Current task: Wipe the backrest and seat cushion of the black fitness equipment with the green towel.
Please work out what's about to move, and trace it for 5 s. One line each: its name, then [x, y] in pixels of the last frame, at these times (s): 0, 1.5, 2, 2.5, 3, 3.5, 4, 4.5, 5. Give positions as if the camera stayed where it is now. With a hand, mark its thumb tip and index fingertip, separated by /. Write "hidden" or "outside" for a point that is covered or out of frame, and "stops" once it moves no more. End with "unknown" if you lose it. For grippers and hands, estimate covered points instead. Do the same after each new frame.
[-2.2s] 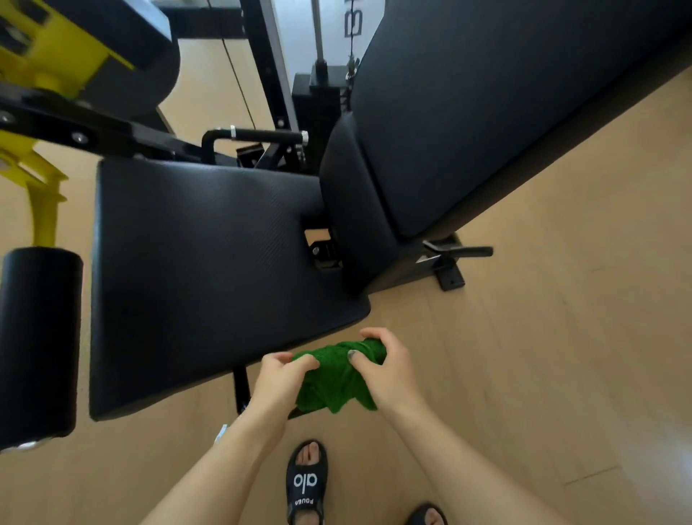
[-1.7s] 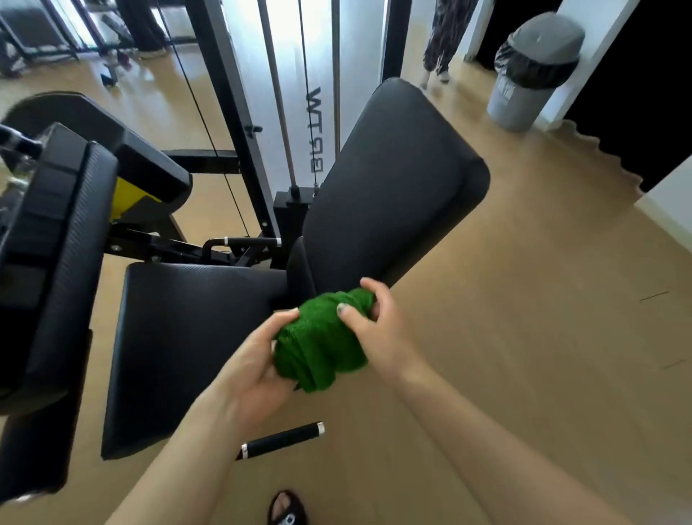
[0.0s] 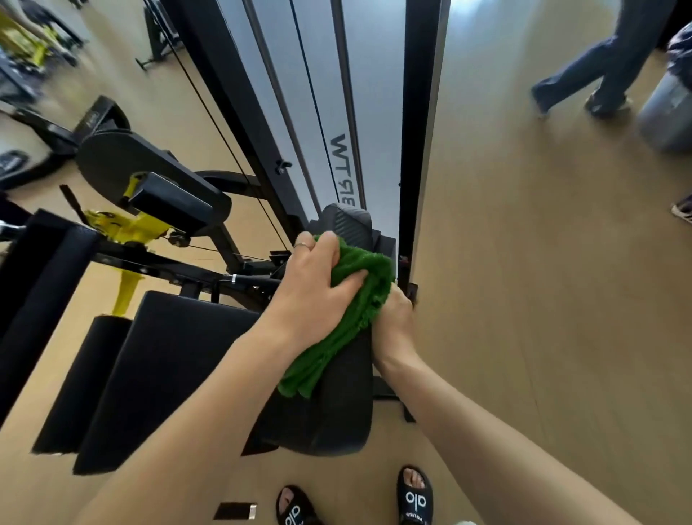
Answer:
green towel: [348, 308] [345, 395] [355, 278] [357, 419] [358, 427] [352, 371] [354, 420] [361, 301] [356, 273]
left hand: [362, 270]/[337, 271] [354, 328]/[345, 341] [356, 232]/[348, 239] [365, 338]/[350, 358] [355, 368]/[338, 391] [351, 291]/[338, 308] [362, 338]/[345, 356] [360, 248]/[351, 256] [358, 213]/[347, 216]
right hand: [364, 283]/[357, 292] [369, 283]/[359, 302] [377, 278]/[368, 303] [371, 279]/[362, 298] [373, 282]/[362, 303] [366, 284]/[359, 297] [369, 278]/[361, 295] [370, 288]/[364, 303] [366, 278]/[359, 299]

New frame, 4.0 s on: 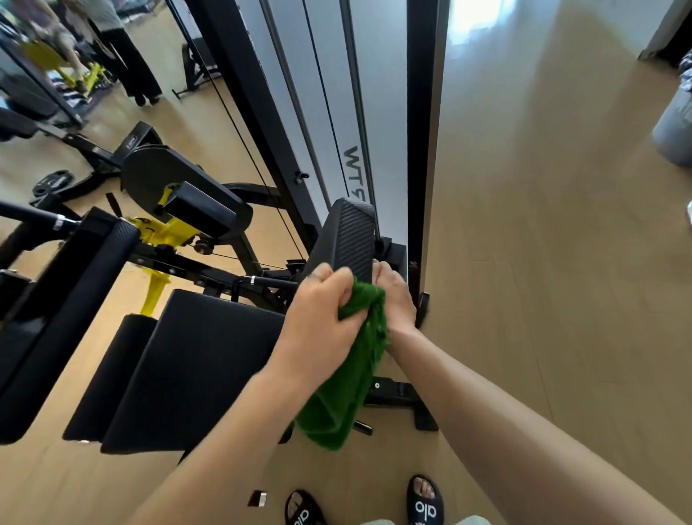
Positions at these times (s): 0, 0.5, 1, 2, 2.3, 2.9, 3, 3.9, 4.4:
green towel: [353, 366] [363, 274] [360, 253] [348, 224] [337, 276] [342, 251] [331, 297] [318, 369] [319, 362]
left hand: [362, 301]/[345, 309] [363, 230]/[354, 233] [363, 202]/[352, 202] [340, 188]/[330, 191] [321, 245]/[323, 255] [325, 223]/[321, 233] [322, 260]/[320, 267] [317, 323]/[303, 337] [312, 315]/[307, 328]
right hand: [372, 261]/[366, 279] [374, 270]/[368, 285] [370, 262]/[364, 281] [378, 264]/[376, 281] [377, 269]/[373, 285] [369, 259]/[363, 280] [374, 241]/[359, 260] [360, 210]/[370, 219] [353, 216]/[365, 211]

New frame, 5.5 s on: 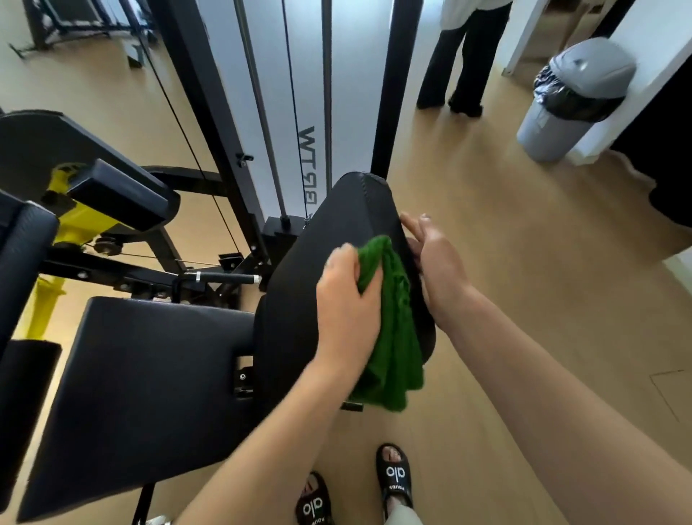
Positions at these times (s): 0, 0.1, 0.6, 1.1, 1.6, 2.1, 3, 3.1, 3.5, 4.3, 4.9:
green towel: [391, 330] [396, 281] [433, 332] [374, 235] [336, 194] [356, 244] [315, 272] [310, 239] [296, 338] [302, 316] [292, 297]
left hand: [378, 254]/[371, 268] [384, 212]/[378, 219] [410, 297]/[417, 301] [305, 187]/[330, 195] [303, 215]/[325, 217] [307, 220]/[324, 221] [283, 238]/[312, 242] [277, 240]/[297, 241] [284, 279]/[299, 267] [302, 320]/[301, 272] [307, 330]/[288, 270]
right hand: [422, 216]/[396, 216] [428, 217]/[399, 218] [436, 203]/[411, 194] [361, 268]/[369, 219] [345, 184]/[353, 156] [371, 263]/[380, 222] [311, 254]/[309, 225] [311, 230]/[309, 201] [297, 354]/[287, 310] [318, 326]/[322, 297] [304, 321]/[307, 284]

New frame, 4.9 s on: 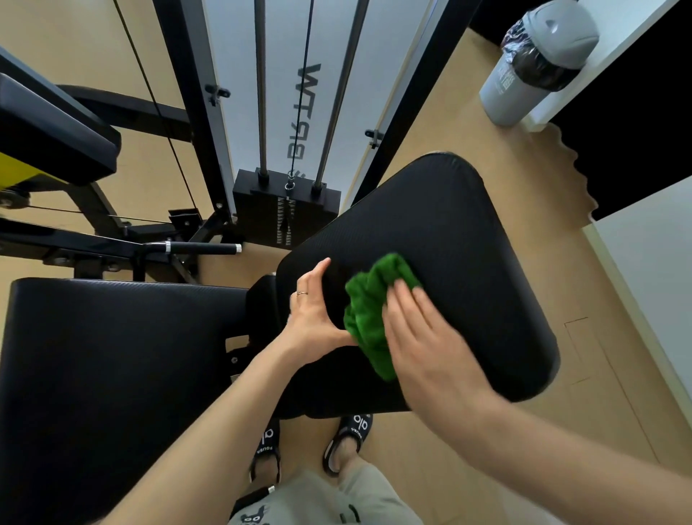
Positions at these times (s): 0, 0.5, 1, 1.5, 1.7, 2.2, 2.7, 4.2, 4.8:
green towel: [376, 310] [344, 221] [340, 263] [333, 363] [329, 234] [315, 325] [307, 368] [284, 266] [286, 351]
left hand: [367, 334]/[330, 260] [368, 336]/[327, 276] [316, 321]/[299, 304] [319, 318]/[281, 316] [318, 320]/[281, 315] [305, 311]/[285, 317] [265, 311]/[290, 321] [258, 323]/[286, 324] [258, 323]/[292, 326]
right hand: [405, 342]/[389, 291] [353, 233]/[351, 191] [353, 270]/[341, 231] [347, 362]/[333, 324] [342, 240]/[332, 208] [326, 329]/[310, 293] [318, 367]/[297, 334] [294, 260]/[295, 245] [287, 364]/[280, 330]

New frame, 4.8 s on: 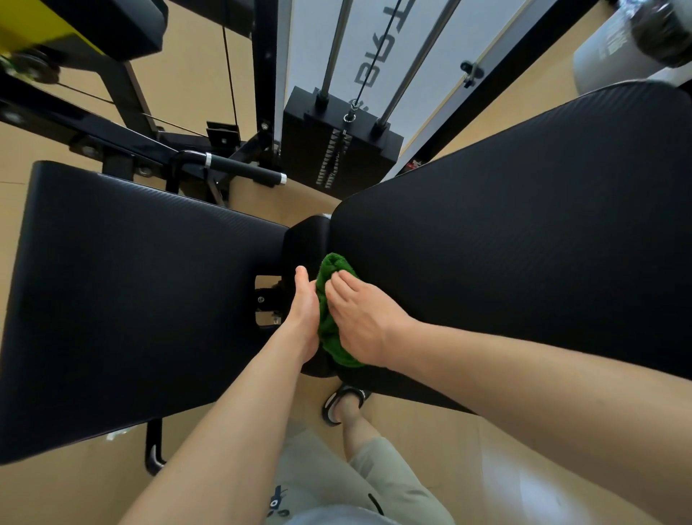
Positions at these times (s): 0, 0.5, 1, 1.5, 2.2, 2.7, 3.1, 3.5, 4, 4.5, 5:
green towel: [333, 308] [329, 299] [320, 242] [414, 190] [356, 203] [330, 256] [341, 306] [371, 365] [351, 342] [332, 331] [458, 363]
left hand: [304, 269]/[338, 280] [301, 269]/[329, 273] [320, 268]/[314, 285] [328, 271]/[319, 285] [314, 275]/[330, 282] [304, 295]/[321, 298] [333, 362]/[319, 313] [362, 363]/[318, 311] [340, 357]/[311, 311] [335, 358]/[309, 325] [380, 382]/[333, 337]
right hand: [334, 324]/[329, 284] [330, 300]/[323, 267] [323, 227]/[326, 208] [445, 162]/[446, 132] [357, 195]/[364, 188] [320, 303]/[315, 274] [328, 356]/[317, 313] [380, 397]/[367, 353] [341, 370]/[337, 328] [327, 365]/[320, 328] [479, 389]/[471, 358]

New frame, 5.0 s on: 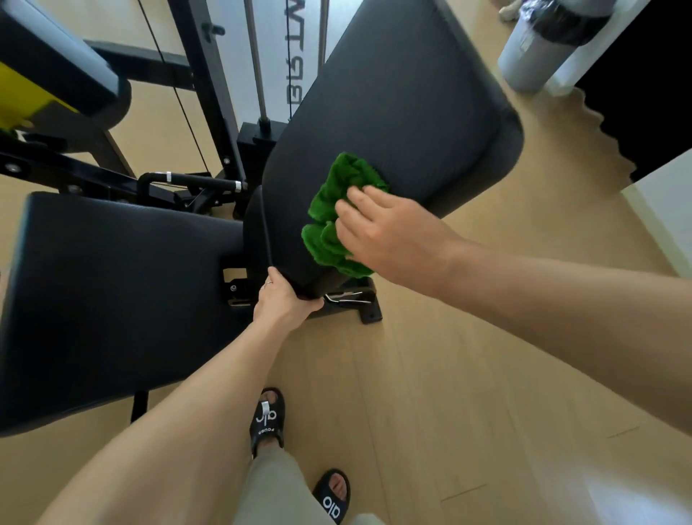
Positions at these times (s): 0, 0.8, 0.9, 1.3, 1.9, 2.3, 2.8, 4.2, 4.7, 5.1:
green towel: [338, 214] [269, 245] [266, 246] [284, 262] [256, 209] [266, 152] [327, 163] [256, 249] [249, 206] [257, 259]
left hand: [324, 300]/[279, 275] [304, 295]/[280, 272] [303, 297]/[279, 280] [299, 288]/[280, 266] [287, 299]/[260, 256] [290, 303]/[262, 259] [286, 305]/[268, 265] [253, 287]/[261, 293] [270, 281]/[257, 292] [275, 280]/[264, 293]
right hand: [362, 231]/[351, 211] [267, 267]/[257, 237] [263, 266]/[254, 236] [296, 288]/[276, 255] [253, 213]/[250, 198] [282, 143]/[277, 134] [340, 182]/[339, 153] [261, 253]/[255, 235] [245, 208]/[259, 201] [252, 269]/[268, 265]

